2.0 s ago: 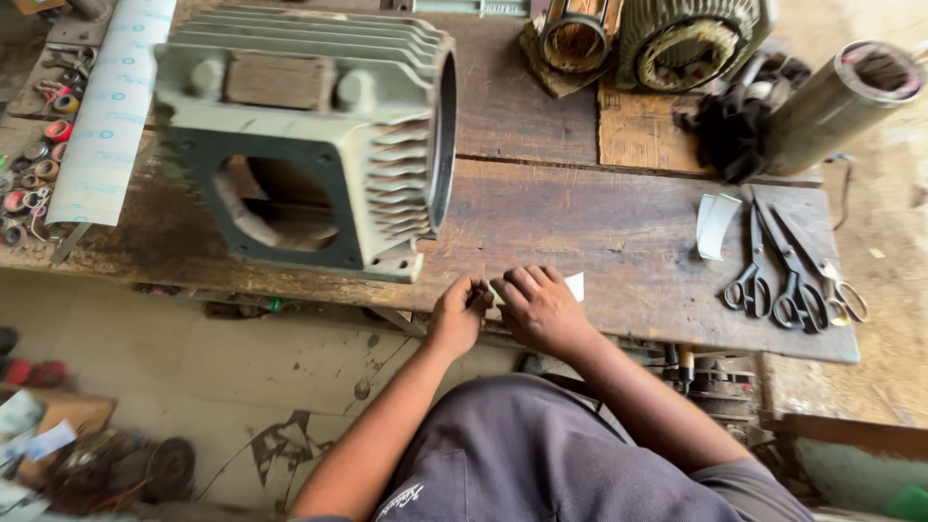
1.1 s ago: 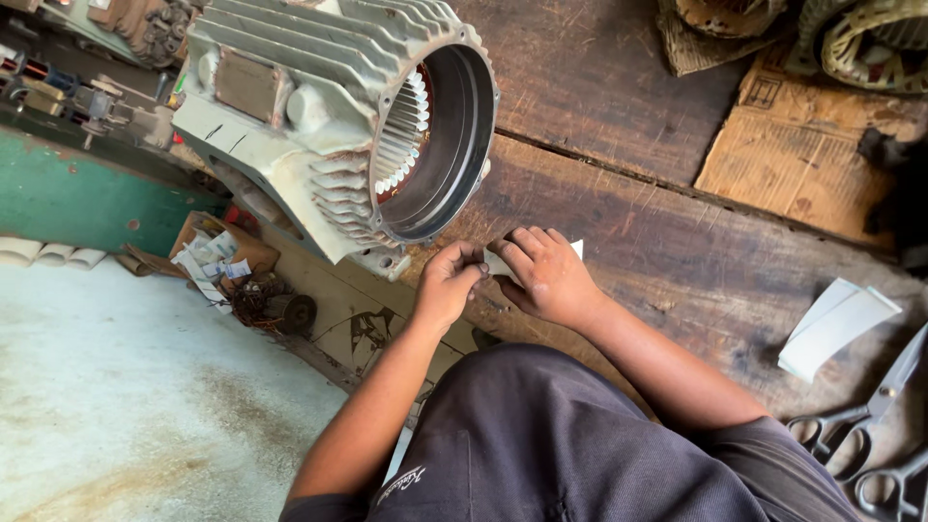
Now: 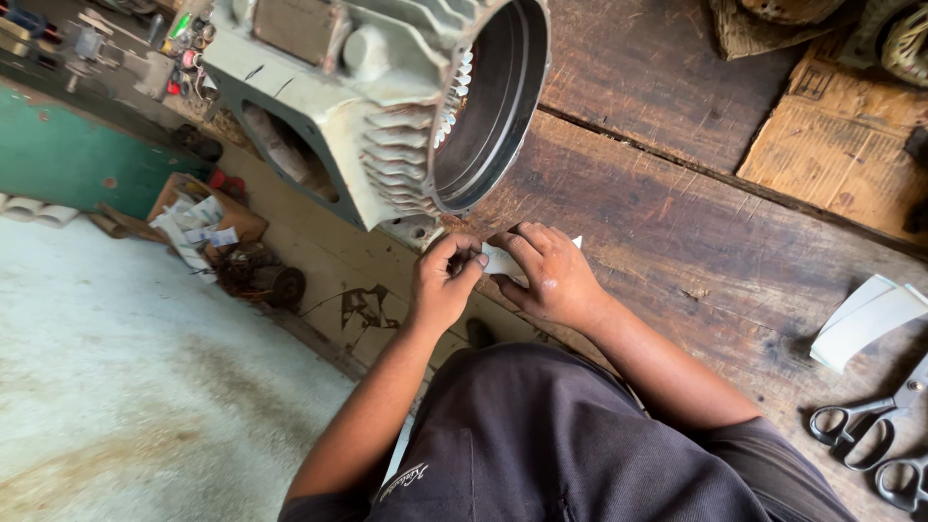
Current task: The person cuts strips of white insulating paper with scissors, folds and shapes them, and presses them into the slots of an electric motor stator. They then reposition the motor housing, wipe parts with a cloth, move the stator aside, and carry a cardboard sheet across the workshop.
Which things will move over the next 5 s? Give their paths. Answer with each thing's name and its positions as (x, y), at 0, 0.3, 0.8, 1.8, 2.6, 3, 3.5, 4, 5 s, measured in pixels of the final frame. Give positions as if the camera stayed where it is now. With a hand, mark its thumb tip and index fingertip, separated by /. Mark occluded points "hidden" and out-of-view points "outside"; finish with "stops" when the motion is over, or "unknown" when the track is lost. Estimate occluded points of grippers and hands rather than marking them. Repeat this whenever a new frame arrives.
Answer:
white insulating paper strip: (516, 260) (519, 257) (501, 280) (563, 317) (644, 282) (667, 261) (653, 289) (612, 288) (592, 316)
left hand: (482, 259)/(478, 254) (489, 253)/(486, 249) (475, 270)/(475, 254) (535, 297)/(541, 283) (585, 271)/(590, 258) (610, 295)/(609, 264) (622, 263)/(623, 258) (586, 269)/(588, 263) (546, 290)/(544, 284)
right hand: (501, 283)/(495, 242) (493, 282)/(489, 242) (479, 304)/(477, 256) (539, 334)/(548, 290) (665, 298)/(741, 255) (668, 280)/(670, 274) (629, 304)/(652, 270) (591, 305)/(604, 265) (550, 327)/(551, 290)

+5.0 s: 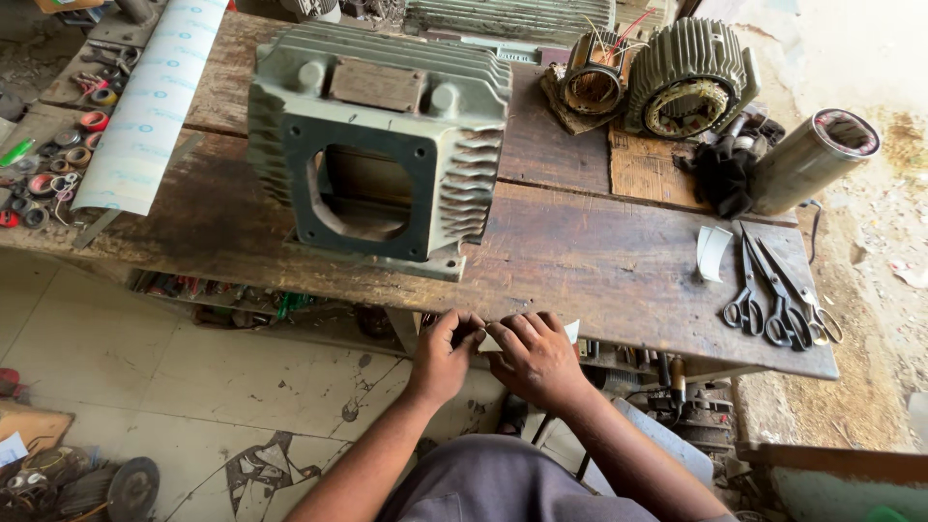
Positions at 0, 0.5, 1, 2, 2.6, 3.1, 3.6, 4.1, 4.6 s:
white insulating paper strip: (525, 336) (526, 346) (535, 346) (536, 316) (493, 325) (490, 318) (498, 313) (496, 319) (498, 322)
left hand: (479, 333)/(478, 328) (481, 341)/(480, 337) (490, 342)/(490, 339) (492, 313)/(495, 312) (465, 329)/(470, 327) (462, 322)/(465, 319) (472, 313)/(471, 311) stops
right hand: (497, 360)/(491, 324) (497, 367)/(491, 335) (503, 359)/(500, 331) (515, 333)/(516, 299) (493, 342)/(491, 305) (489, 332)/(484, 295) (494, 329)/(491, 294) (494, 335)/(491, 301) (494, 340)/(491, 305)

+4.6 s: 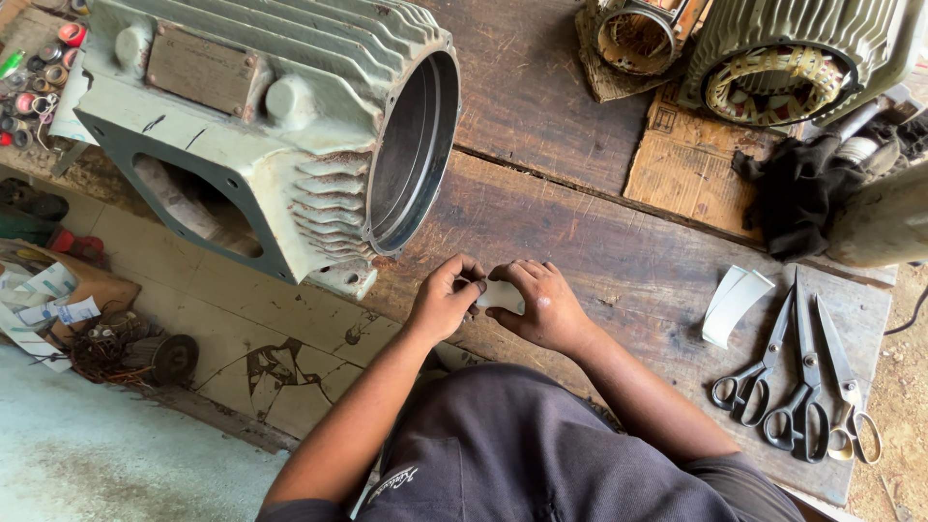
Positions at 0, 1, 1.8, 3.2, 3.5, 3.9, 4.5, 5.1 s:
white insulating paper strip: (505, 296) (519, 286) (518, 287) (464, 162) (467, 168) (470, 179) (476, 181) (475, 170)
left hand: (482, 284)/(481, 279) (481, 279)/(484, 271) (473, 297)/(470, 273) (459, 316)/(452, 291) (450, 327)/(444, 298) (444, 330)/(439, 302) (446, 323)/(441, 296) (445, 314)/(441, 288)
right hand: (491, 317)/(495, 280) (492, 294)/(499, 270) (485, 296)/(484, 282) (390, 171)/(388, 147) (396, 147)/(397, 139) (397, 153)/(406, 134) (409, 179)/(403, 159) (402, 177)/(402, 149)

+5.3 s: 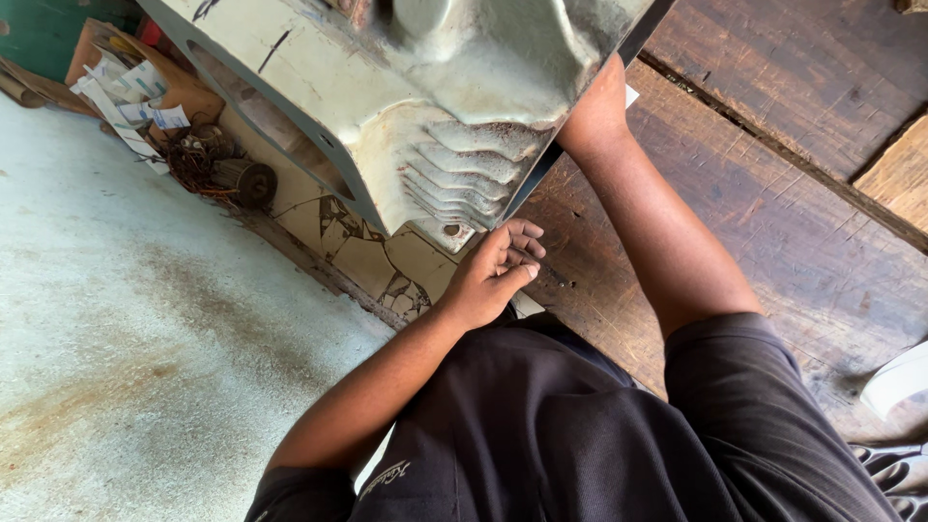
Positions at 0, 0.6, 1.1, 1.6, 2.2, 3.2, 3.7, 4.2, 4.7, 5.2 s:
left hand: (535, 271)/(538, 236) (546, 268)/(551, 234) (561, 263)/(565, 226) (552, 270)/(553, 232) (554, 269)/(558, 231) (568, 261)/(573, 225) (577, 260)/(584, 224) (582, 264)/(591, 228) (570, 267)/(576, 234) (565, 264)/(572, 231)
right hand: (528, 65)/(542, 26) (543, 77)/(544, 49) (526, 64)/(530, 57) (556, 74)/(563, 66) (562, 94)/(579, 99) (565, 62)/(574, 46) (547, 56)/(553, 31) (534, 67)/(549, 31) (554, 68)/(534, 43) (552, 63)/(544, 45)

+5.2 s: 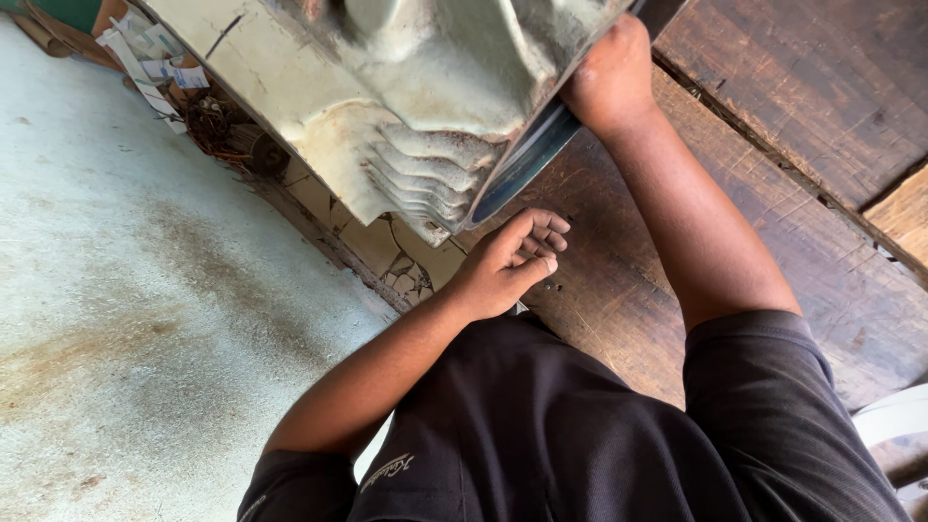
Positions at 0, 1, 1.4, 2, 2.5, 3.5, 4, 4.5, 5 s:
left hand: (552, 263)/(563, 230) (556, 258)/(567, 225) (557, 263)/(567, 231) (366, 313)/(380, 289) (244, 119)/(260, 113) (607, 59)/(598, 76) (634, 104)/(649, 103) (633, 104)/(622, 97) (582, 73)/(607, 67)
right hand: (561, 53)/(554, 33) (552, 45)/(555, 41) (556, 52)/(557, 37) (427, 344)/(423, 344) (225, 169)/(200, 142) (334, 54)/(371, 19) (335, 58)/(369, 37) (337, 40)/(372, 12) (343, 46)/(377, 22)

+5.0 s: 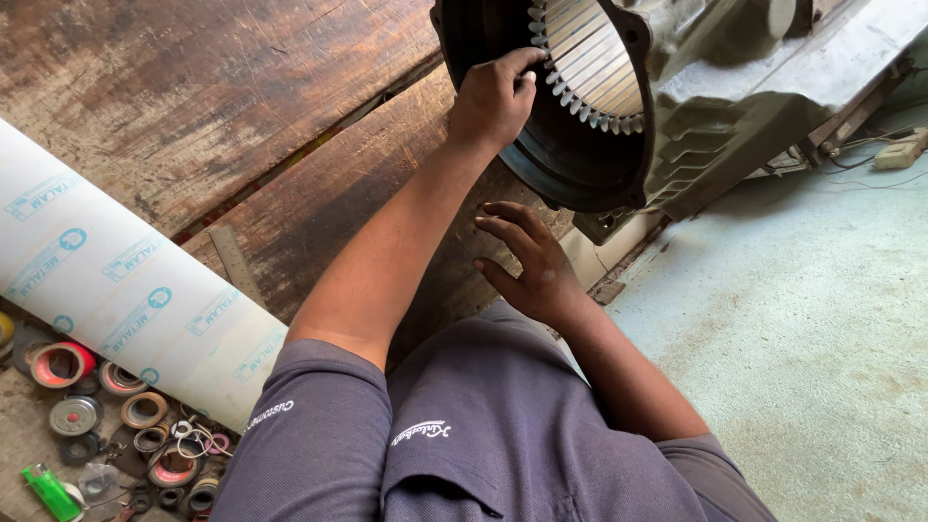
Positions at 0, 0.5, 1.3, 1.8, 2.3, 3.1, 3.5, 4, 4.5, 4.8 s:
left hand: (533, 68)/(545, 42) (530, 82)/(537, 39) (502, 30)/(509, 46) (503, 25)/(507, 56) (509, 21)/(525, 60) (515, 34)/(531, 55) (511, 19)/(523, 47) (375, 124)/(362, 144) (643, 193)/(630, 192) (741, 75)/(736, 75)
right hand: (478, 265)/(478, 220) (472, 260)/(470, 219) (531, 278)/(530, 242) (532, 275)/(531, 240) (532, 257)/(533, 224) (545, 262)/(550, 228) (567, 275)/(572, 245) (745, 258)/(760, 225) (714, 169)/(713, 144) (770, 67)/(765, 54)

